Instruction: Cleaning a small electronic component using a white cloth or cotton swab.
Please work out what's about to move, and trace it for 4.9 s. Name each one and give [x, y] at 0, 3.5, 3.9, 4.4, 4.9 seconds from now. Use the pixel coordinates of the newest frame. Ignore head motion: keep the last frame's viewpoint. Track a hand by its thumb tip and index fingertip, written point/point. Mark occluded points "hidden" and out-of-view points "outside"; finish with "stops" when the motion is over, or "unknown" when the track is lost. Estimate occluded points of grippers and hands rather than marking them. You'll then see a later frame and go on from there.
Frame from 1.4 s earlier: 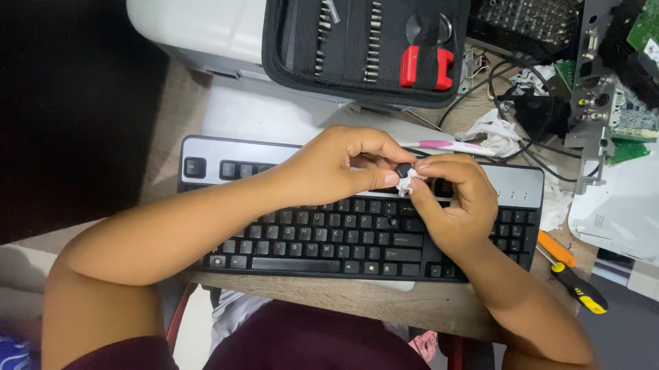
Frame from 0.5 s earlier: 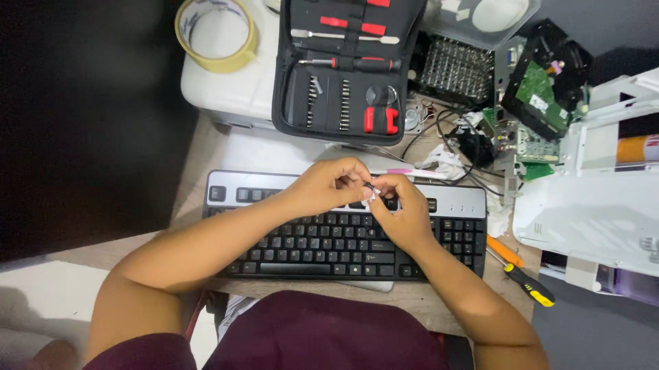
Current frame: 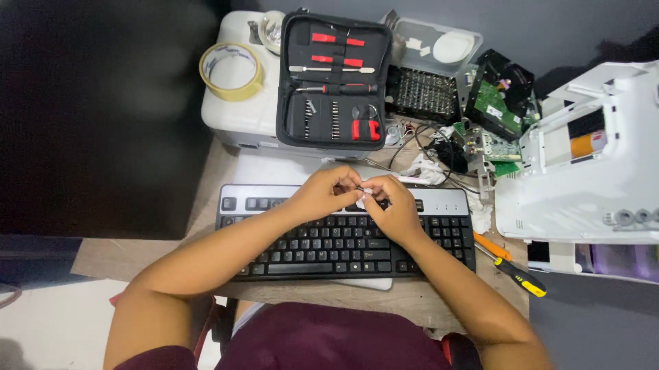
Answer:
small black keycap: [360, 189] hidden hidden hidden [374, 141]
small white tissue wad: [364, 197] [363, 146] [345, 131] [346, 133] [379, 147]
pink and white toothbrush: [396, 179] [402, 147] [391, 139] [391, 143] [399, 131]
left hand: [358, 197]/[358, 185] [356, 167]/[366, 141] [337, 141]/[345, 132] [335, 139]/[345, 124] [374, 156]/[381, 126]
right hand: [365, 196]/[363, 187] [419, 150]/[420, 143] [388, 145]/[389, 139] [381, 148]/[383, 136] [380, 152]/[381, 143]

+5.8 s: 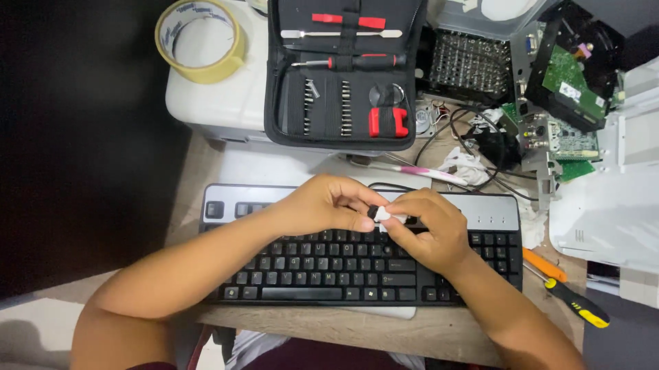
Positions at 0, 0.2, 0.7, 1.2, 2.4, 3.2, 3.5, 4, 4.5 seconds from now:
left hand: [370, 230]/[381, 205] [370, 228]/[382, 204] [371, 217]/[377, 199] [367, 217]/[375, 201] stops

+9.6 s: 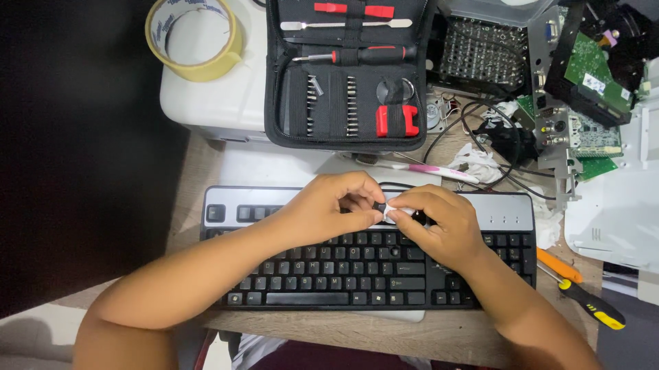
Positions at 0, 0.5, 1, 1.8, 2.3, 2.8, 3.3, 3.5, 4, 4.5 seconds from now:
small black keycap: [379, 207] [379, 207] [379, 209] [380, 200] [377, 187] [379, 190] [380, 192] [381, 195] [380, 202] [381, 204]
small white tissue wad: [394, 213] [395, 213] [397, 210] [398, 207] [401, 200] [401, 200] [400, 202] [397, 206] stops
left hand: [376, 219]/[378, 202] [375, 218]/[378, 202] [375, 222]/[384, 201] [370, 204]/[388, 190] [365, 193]/[379, 178] [368, 196]/[381, 182] [370, 198]/[383, 184] [371, 203]/[383, 186] [375, 213]/[383, 190] [375, 216]/[383, 199]
right hand: [395, 208]/[394, 203] [394, 209]/[393, 204] [395, 208]/[396, 201] [396, 204]/[397, 198] [401, 199]/[402, 192] [400, 199]/[401, 191] [400, 200]/[401, 191] [396, 203]/[397, 197] [396, 207]/[397, 201] [395, 207]/[395, 202]

